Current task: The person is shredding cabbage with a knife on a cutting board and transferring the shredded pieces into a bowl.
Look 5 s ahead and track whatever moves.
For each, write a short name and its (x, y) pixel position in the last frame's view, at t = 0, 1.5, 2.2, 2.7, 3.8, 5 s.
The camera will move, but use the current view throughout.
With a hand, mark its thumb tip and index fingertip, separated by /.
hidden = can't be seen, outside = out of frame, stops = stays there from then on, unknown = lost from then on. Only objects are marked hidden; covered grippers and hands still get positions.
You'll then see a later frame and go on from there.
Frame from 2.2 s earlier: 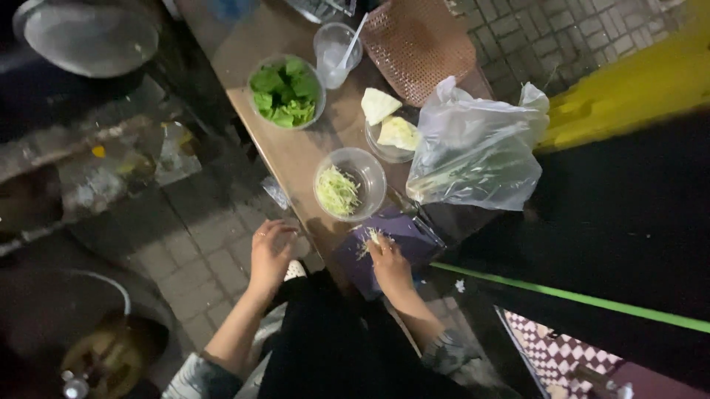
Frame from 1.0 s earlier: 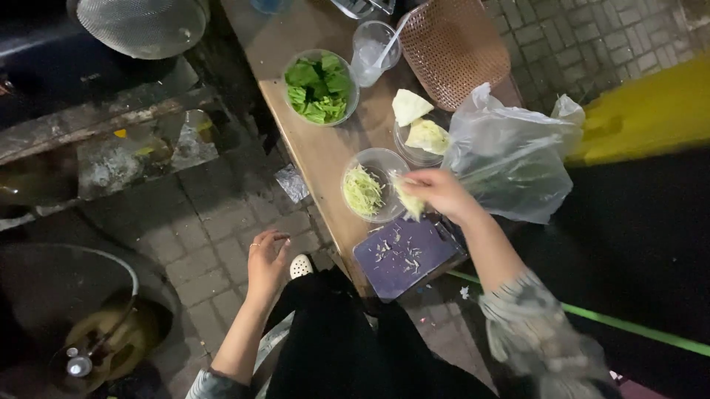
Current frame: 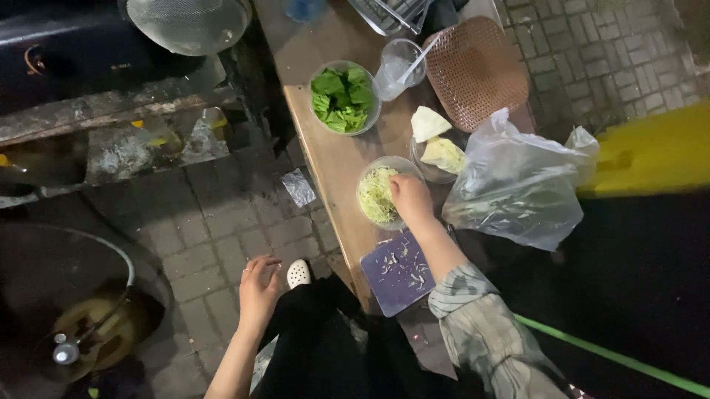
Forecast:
pale cabbage wedge: (428, 123) (428, 123) (428, 123) (428, 123) (428, 123) (461, 158)
left hand: (278, 272)/(280, 264) (317, 262)/(318, 255) (309, 263)/(310, 254) (297, 266)/(298, 258) (287, 262)/(291, 254) (305, 236)/(306, 232)
right hand: (393, 183)/(389, 180) (398, 267)/(398, 258) (386, 282)/(385, 275) (413, 249)/(415, 245) (413, 174)/(413, 163) (481, 175)/(472, 138)

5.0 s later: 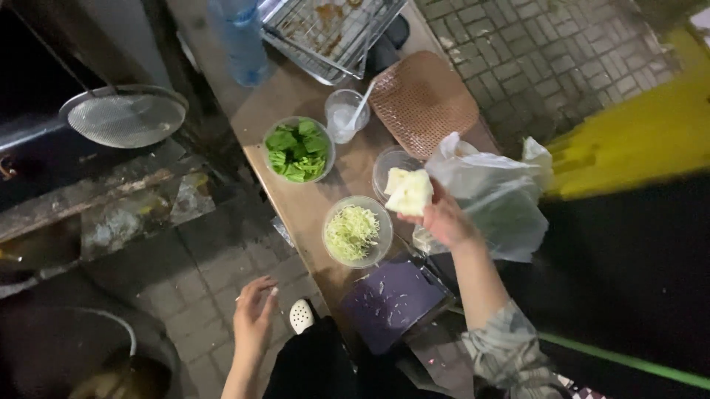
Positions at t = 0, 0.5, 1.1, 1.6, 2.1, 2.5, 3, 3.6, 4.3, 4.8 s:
pale cabbage wedge: (409, 193) (385, 312) (372, 326) (388, 361) (394, 355) (416, 370) (431, 325) (438, 316) (420, 305) (416, 322)
small yellowish cabbage chunk: hidden hidden hidden hidden hidden (374, 323) (378, 244) (397, 155) (400, 165) (400, 165)
left hand: (275, 290)/(277, 285) (359, 286)/(400, 289) (369, 325)/(359, 280) (381, 353)/(389, 316) (379, 334)/(386, 302) (367, 308)/(384, 305) (371, 231)/(380, 230) (409, 164)/(388, 150) (411, 323)/(409, 300) (402, 307)/(405, 315)
right hand: (429, 207)/(417, 172) (373, 346)/(385, 289) (369, 362)/(386, 331) (381, 398)/(409, 377) (390, 385)/(418, 369) (393, 386)/(422, 372) (441, 327)/(441, 310) (449, 320)/(436, 312) (409, 319)/(421, 298) (406, 346)/(433, 317)

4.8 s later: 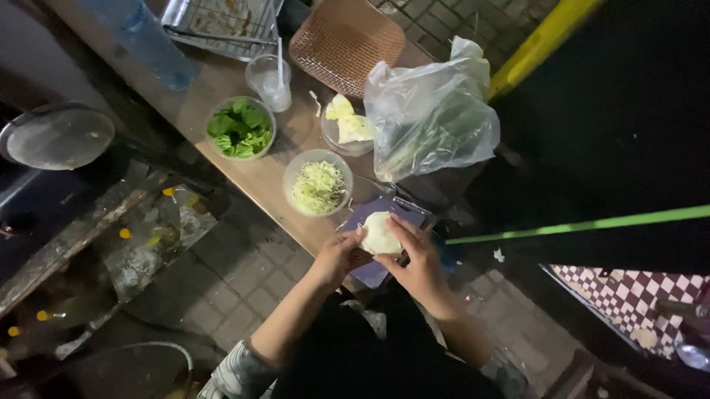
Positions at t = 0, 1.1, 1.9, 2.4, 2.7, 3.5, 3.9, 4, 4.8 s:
pale cabbage wedge: (380, 234) (406, 231) (371, 242) (375, 240) (378, 238) (377, 239) stops
kitchen knife: (397, 198) (397, 198) (392, 198) (397, 205) (408, 226) (414, 238) (419, 235) stops
left hand: (366, 226)/(377, 235) (407, 234)/(400, 225) (368, 241)/(348, 235) (378, 250)/(362, 234) (377, 253)/(373, 227) (382, 253)/(373, 230) (382, 250)/(368, 227) (384, 252)/(369, 231) (376, 246)/(367, 227)
right hand: (374, 256)/(387, 220) (412, 250)/(415, 214) (411, 220)/(410, 204) (419, 222)/(416, 214) (426, 243)/(423, 239) (427, 255)/(426, 256) (432, 254)/(430, 253) stops

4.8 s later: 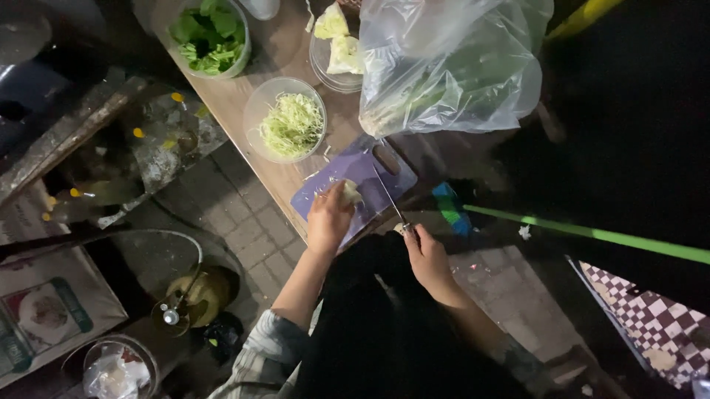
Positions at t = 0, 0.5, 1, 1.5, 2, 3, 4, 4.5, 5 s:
pale cabbage wedge: (347, 195) (333, 184) (351, 197) (348, 194) (337, 176) (340, 181) stops
kitchen knife: (394, 206) (395, 202) (390, 202) (385, 201) (395, 200) (367, 204) (367, 202) (365, 200) (361, 196)
left hand: (350, 205)/(343, 181) (338, 195)/(330, 181) (354, 209)/(353, 186) (349, 206)/(349, 182) (343, 187)/(337, 170) (342, 193)/(342, 180) stops
right hand: (403, 233)/(408, 229) (408, 234)/(411, 235) (401, 231)/(406, 230) (396, 230)/(401, 228) (409, 229)/(406, 234) (380, 227)/(380, 225) (380, 226)/(385, 226) (376, 222)/(379, 223) (372, 214)/(372, 215)

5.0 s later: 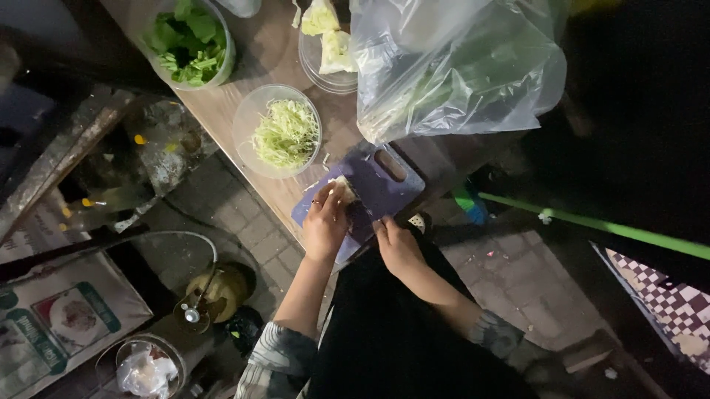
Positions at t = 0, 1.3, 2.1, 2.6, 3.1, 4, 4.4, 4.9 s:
left hand: (341, 203)/(342, 192) (344, 213)/(346, 200) stops
right hand: (377, 225)/(378, 223) (377, 225)/(381, 224) (384, 240)/(387, 237) (372, 221)/(375, 227) (382, 230)/(382, 234) (376, 225)/(377, 231) (376, 224)/(379, 229) (379, 231)/(381, 233)

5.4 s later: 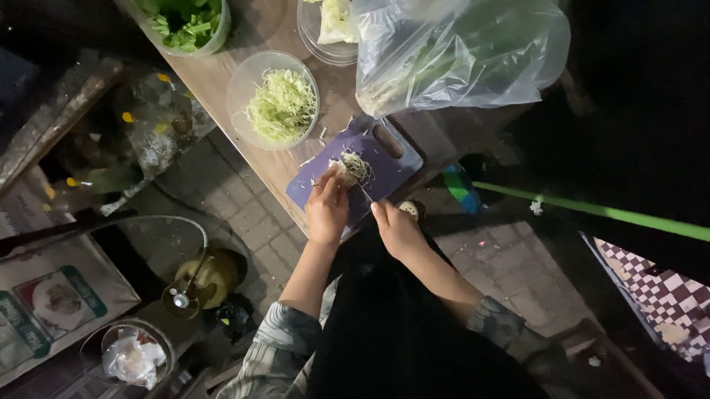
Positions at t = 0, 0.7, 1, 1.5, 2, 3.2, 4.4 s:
kitchen knife: (363, 191) (362, 190) (363, 187) (353, 178) (360, 189) (358, 187) (364, 193)

